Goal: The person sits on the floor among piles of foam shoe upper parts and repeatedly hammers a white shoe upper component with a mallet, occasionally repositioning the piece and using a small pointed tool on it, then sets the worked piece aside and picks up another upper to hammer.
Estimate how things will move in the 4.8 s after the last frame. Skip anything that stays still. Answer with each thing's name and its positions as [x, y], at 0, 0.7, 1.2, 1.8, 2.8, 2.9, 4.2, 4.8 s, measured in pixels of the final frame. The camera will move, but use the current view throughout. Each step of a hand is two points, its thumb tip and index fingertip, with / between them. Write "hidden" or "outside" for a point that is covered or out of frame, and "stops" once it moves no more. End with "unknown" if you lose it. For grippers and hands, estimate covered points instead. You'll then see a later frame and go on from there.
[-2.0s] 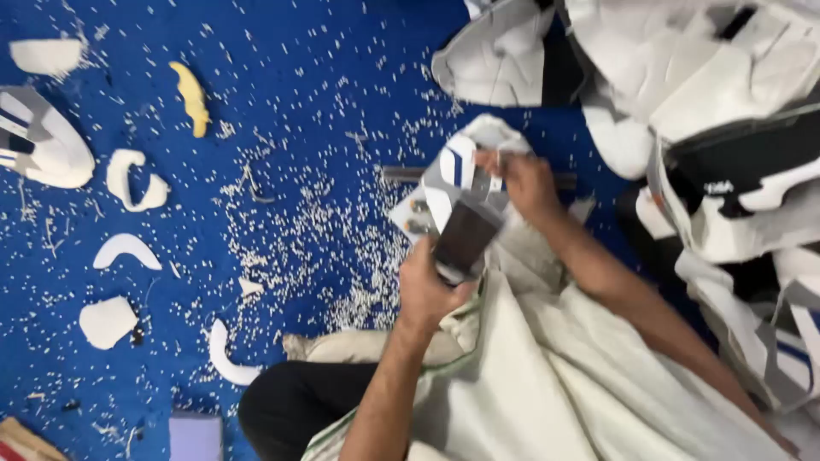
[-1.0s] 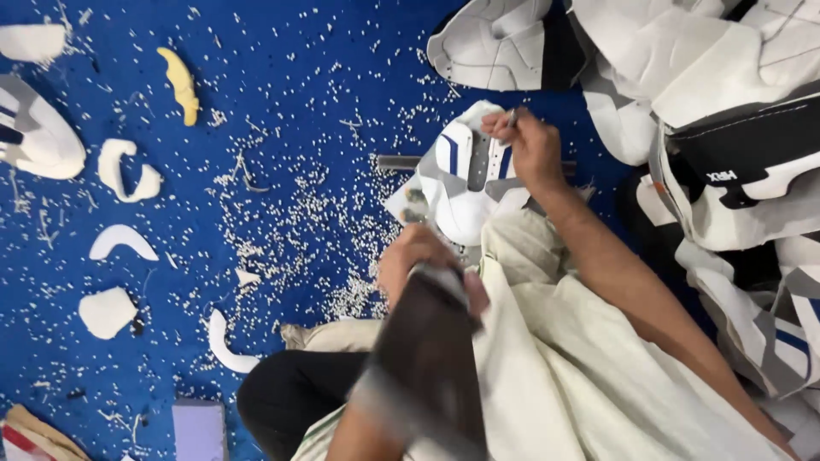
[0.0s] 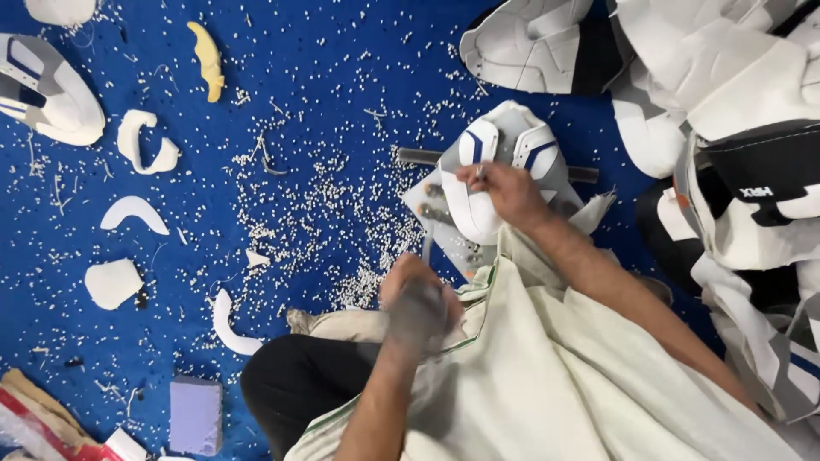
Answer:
flat metal bar mallet with wrapped handle: [416, 314] [379, 368] [416, 298] [473, 206] [387, 331] [459, 193] [444, 326] [444, 326]
small metal hole punch: [482, 173] [488, 156] [487, 144] hidden [485, 124] [487, 123] [560, 84] hidden
black and white shoe upper: [538, 49] [538, 49] [538, 49] [538, 49] [538, 49] [538, 49] [448, 109] [507, 147]
left hand: [449, 285]/[432, 281] [455, 300]/[424, 290] [451, 274]/[423, 264] [469, 266]/[440, 251] [445, 254]/[423, 240] [452, 252]/[426, 232] [421, 142]/[375, 92] [473, 199]/[497, 163]
right hand: [484, 173]/[477, 175] [480, 162]/[474, 159] [480, 144]/[476, 148] [507, 163]/[479, 146] [477, 125]/[481, 125] [477, 135]/[474, 128] [525, 78]/[525, 76] [553, 152]/[533, 115]

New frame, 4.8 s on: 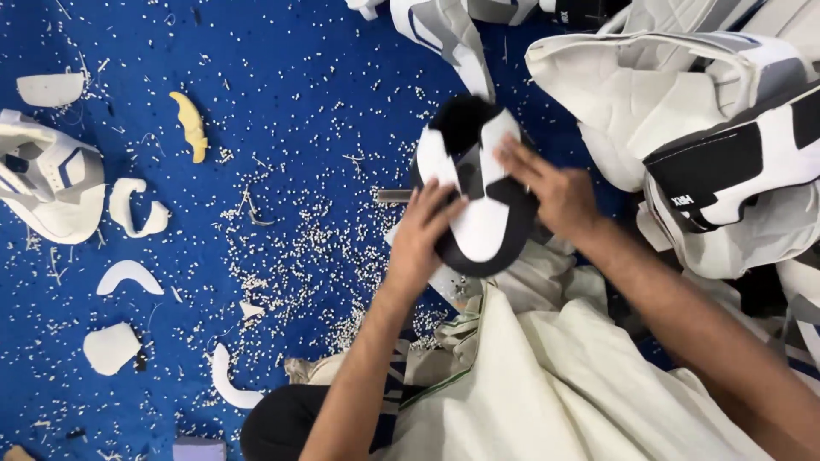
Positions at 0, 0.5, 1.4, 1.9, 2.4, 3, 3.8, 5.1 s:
flat metal bar mallet with wrapped handle: [393, 371] [393, 371] [426, 335] [394, 348] [399, 390] [336, 371] [423, 312] [472, 297]
small metal hole punch: hidden hidden [507, 186] [489, 203] [480, 242] [489, 192] [482, 208] [506, 150]
black and white shoe upper: [471, 186] [481, 230] [472, 214] stops
left hand: [450, 235]/[467, 200] [445, 268]/[466, 242] [411, 337]/[391, 297] [414, 396]/[379, 353] [458, 356]/[438, 337] [453, 389]/[405, 370] [468, 319]/[438, 294] [455, 309]/[426, 299]
right hand: [521, 182]/[495, 151] [521, 234]/[507, 202] [495, 202]/[489, 196] [482, 216]/[481, 215] [480, 240]/[461, 228] [482, 202]/[477, 206] [478, 207]/[477, 208] [506, 138]/[498, 147]

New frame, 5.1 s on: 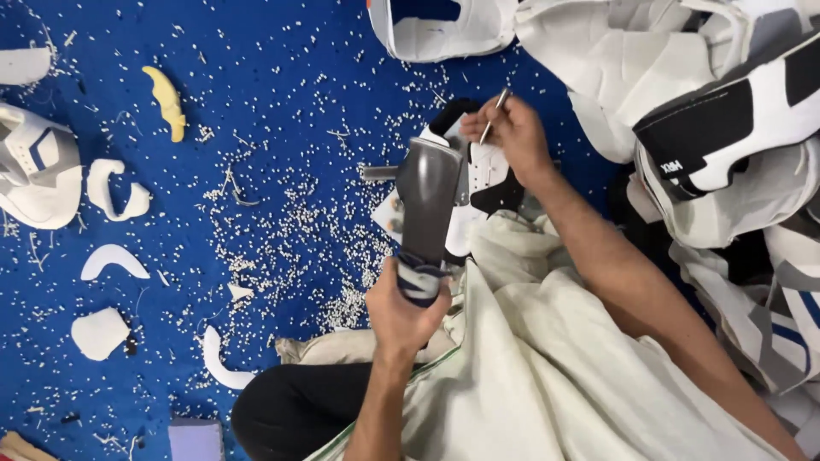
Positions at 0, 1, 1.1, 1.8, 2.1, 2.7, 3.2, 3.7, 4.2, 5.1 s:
flat metal bar mallet with wrapped handle: [427, 218] [312, 310] [225, 451] [325, 288] [285, 427] [388, 308] [367, 286] [409, 237] [381, 284] [384, 326]
small metal hole punch: [495, 114] [445, 168] [446, 159] [449, 155] [446, 164] [446, 172] [455, 152] [450, 153] [444, 154] [525, 104]
left hand: [445, 278]/[416, 270] [413, 343]/[374, 331] [408, 392]/[360, 359] [417, 320]/[383, 313] [422, 343]/[375, 323] [438, 299]/[406, 283] [433, 287]/[403, 278] [435, 272]/[411, 261] [430, 274]/[402, 264] [394, 345]/[364, 337]
right hand: [494, 101]/[487, 111] [439, 171]/[431, 173] [441, 166]/[434, 169] [442, 158]/[438, 159] [443, 173]/[441, 176] [440, 175]/[434, 170] [449, 151]/[445, 154] [452, 171]/[435, 168] [442, 149]/[437, 153] [516, 114]/[505, 108]

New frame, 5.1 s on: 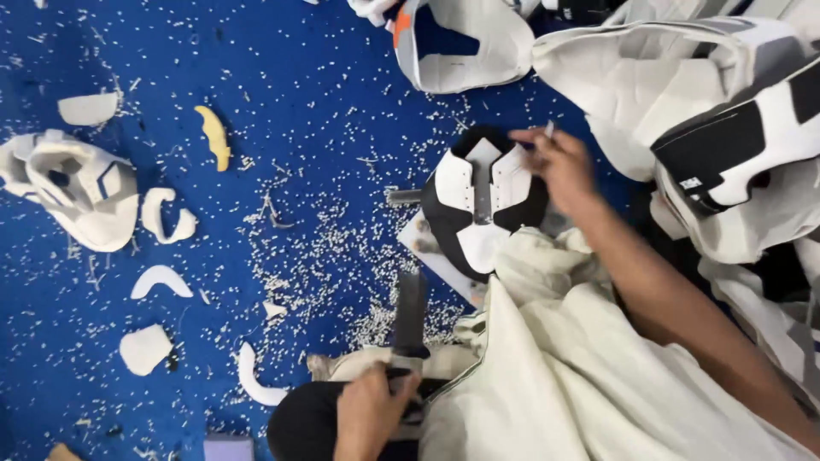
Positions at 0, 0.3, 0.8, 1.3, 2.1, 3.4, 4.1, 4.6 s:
flat metal bar mallet with wrapped handle: [409, 333] [408, 316] [408, 282] [408, 282] [408, 282] [409, 281] [411, 279] [450, 246]
small metal hole punch: [548, 132] [573, 158] hidden hidden hidden [486, 199] [495, 182] [505, 175]
black and white shoe upper: [483, 201] [497, 175] [84, 51] hidden hidden hidden hidden hidden
white and grey shoe upper with blue stripes and orange heel: [461, 44] [461, 44] [468, 8] [462, 244] [485, 183] [478, 189] stops
left hand: [413, 360]/[384, 351] [479, 182]/[441, 172] [425, 89]/[423, 78] [441, 262]/[378, 233] [463, 255]/[483, 225] [450, 388]/[393, 303] [455, 340]/[423, 327] [467, 305]/[442, 289]
right hand: [539, 141]/[528, 135] [567, 165]/[555, 152] [567, 150]/[550, 151] [487, 247]/[474, 221] [535, 249]/[509, 215] [488, 207]/[479, 209] [489, 181]/[483, 183] [496, 178]/[490, 176]

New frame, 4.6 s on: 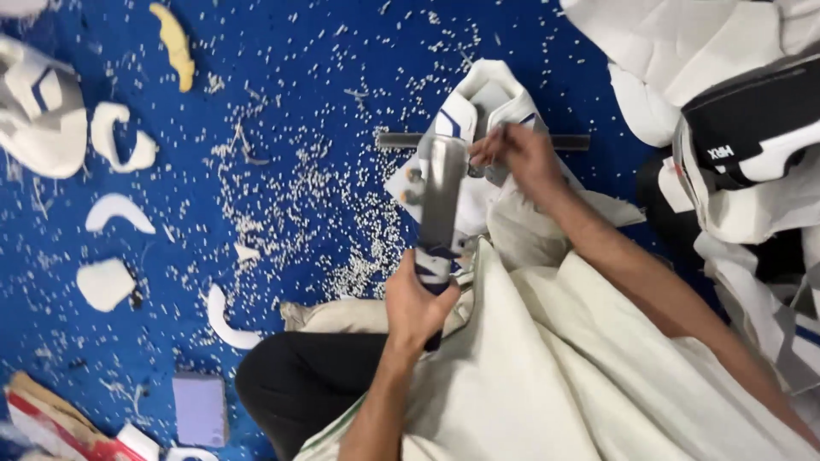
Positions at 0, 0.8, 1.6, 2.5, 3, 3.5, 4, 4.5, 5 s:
flat metal bar mallet with wrapped handle: [441, 215] [416, 281] [429, 195] [402, 229] [357, 440] [377, 240] [433, 219] [442, 211] [448, 195]
small metal hole punch: [501, 136] [484, 139] [510, 95] [494, 108] [461, 145] [463, 140] hidden hidden hidden
left hand: [457, 277]/[430, 260] [458, 277]/[424, 250] [460, 262]/[428, 249] [442, 282]/[410, 277] [446, 410]/[374, 370] [428, 296]/[398, 289] [444, 278]/[418, 264] [445, 266]/[425, 252] [451, 253]/[429, 247]
right hand: [491, 140]/[484, 137] [486, 150]/[471, 148] [505, 94]/[500, 98] [488, 102]/[482, 105] [455, 153]/[448, 150] [462, 132]/[456, 136] [461, 174]/[445, 161] [461, 163]/[447, 154] [454, 152]/[446, 142]

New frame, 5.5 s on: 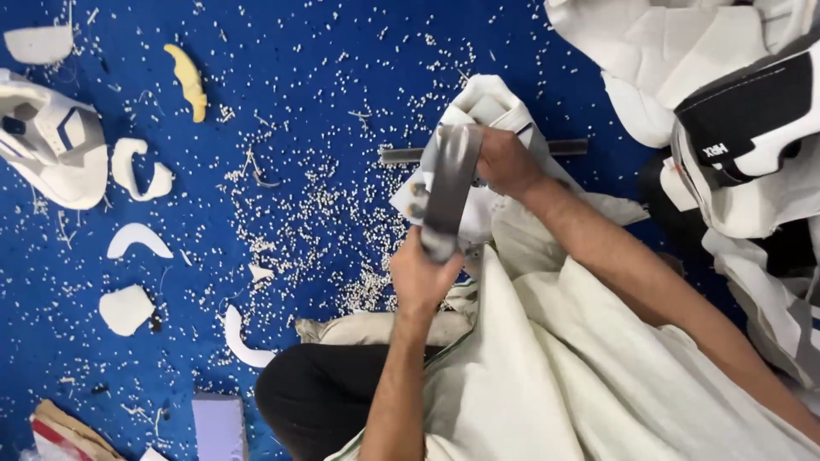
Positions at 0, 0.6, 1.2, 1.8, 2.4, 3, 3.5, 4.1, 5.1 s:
flat metal bar mallet with wrapped handle: [448, 195] [443, 198] hidden hidden [406, 307] [406, 307] [407, 282] [373, 383] [448, 215]
small metal hole punch: hidden hidden [626, 56] hidden hidden [528, 163] [493, 151] [481, 181] hidden
white and grey shoe upper with blue stripes and orange heel: [484, 156] [484, 156] [484, 137] [44, 136] stops
white and grey shoe upper with blue stripes: [653, 38] [653, 38] [653, 38] [444, 171] [478, 89] [472, 160] stops
left hand: [458, 246]/[429, 242] [452, 256]/[422, 245] [457, 152]/[417, 135] [430, 233]/[390, 194] [445, 141]/[468, 99] [474, 249]/[474, 219] [430, 330]/[388, 284] [460, 349]/[421, 317] [463, 276]/[443, 261]
right hand: [457, 145]/[450, 134] [469, 136]/[457, 120] [602, 64]/[594, 32] [450, 217]/[431, 202] [522, 100]/[513, 66] [513, 177]/[502, 167] [485, 158]/[483, 158] [476, 189]/[461, 175] [488, 177]/[474, 168]

